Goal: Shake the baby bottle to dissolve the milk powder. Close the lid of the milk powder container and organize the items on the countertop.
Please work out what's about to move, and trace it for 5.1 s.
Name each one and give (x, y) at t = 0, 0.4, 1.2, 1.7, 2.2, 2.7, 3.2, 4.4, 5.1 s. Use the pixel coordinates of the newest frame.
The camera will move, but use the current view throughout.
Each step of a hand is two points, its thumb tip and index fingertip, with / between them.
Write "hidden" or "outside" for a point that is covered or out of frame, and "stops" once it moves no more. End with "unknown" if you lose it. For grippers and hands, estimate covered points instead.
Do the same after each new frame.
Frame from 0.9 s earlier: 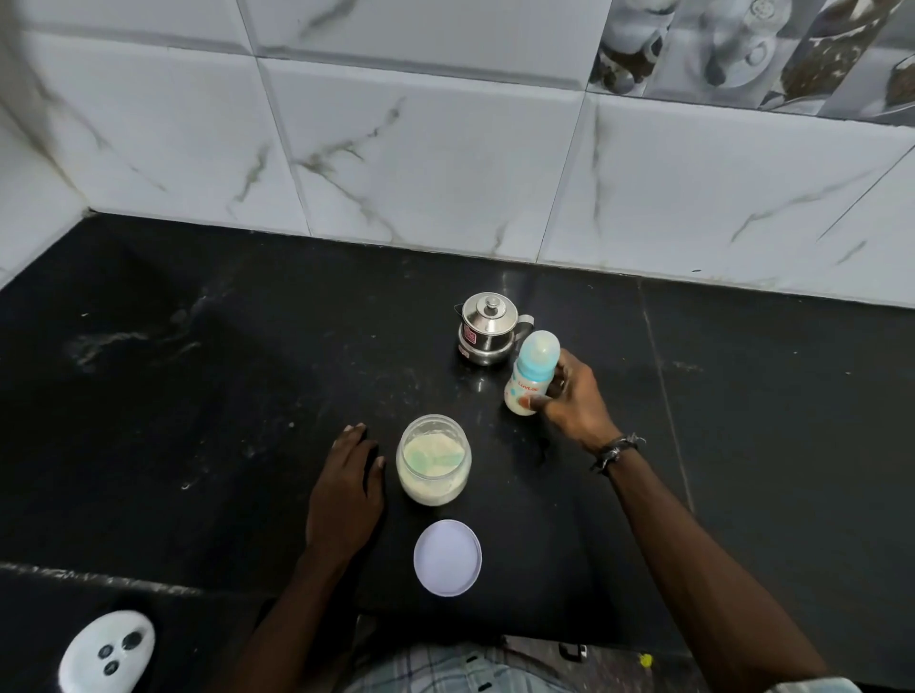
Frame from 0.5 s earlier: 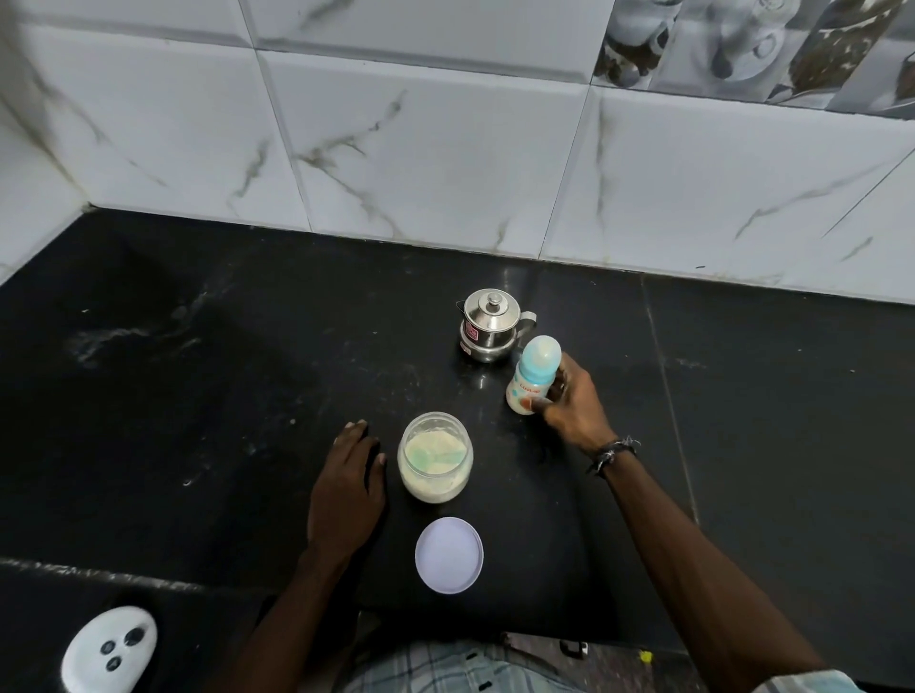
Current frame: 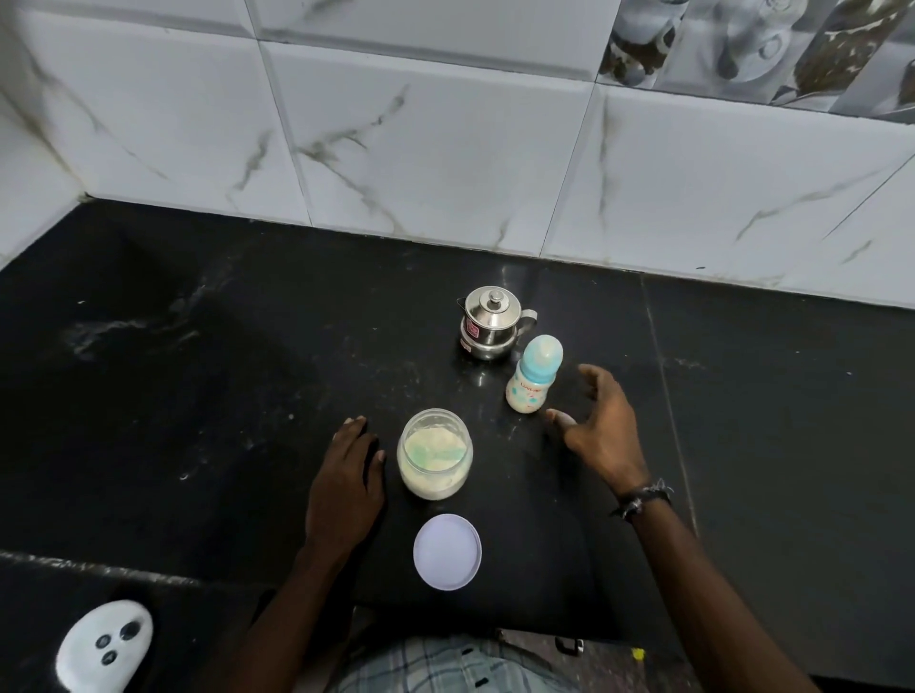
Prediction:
glass jar of milk powder: (435, 456) (435, 456) (435, 456) (435, 454) (434, 458) (433, 455) (432, 456) (425, 464) (419, 466)
round lavender lid: (448, 552) (448, 552) (474, 527) (488, 413) (436, 438) (434, 437) (432, 437) (429, 440) (424, 437)
left hand: (377, 457)/(374, 442) (379, 458)/(374, 442) (386, 471)/(382, 434) (456, 502)/(406, 414) (456, 499)/(421, 426) (455, 495)/(420, 426) (448, 494)/(411, 428) (448, 498)/(408, 426) (450, 500)/(413, 462)
right hand: (548, 416)/(580, 370) (502, 491)/(511, 465) (454, 545)/(466, 484) (469, 431)/(495, 388) (437, 473)/(434, 401) (441, 470)/(440, 396) (424, 475)/(453, 410) (425, 468)/(395, 403) (390, 451)/(430, 412)

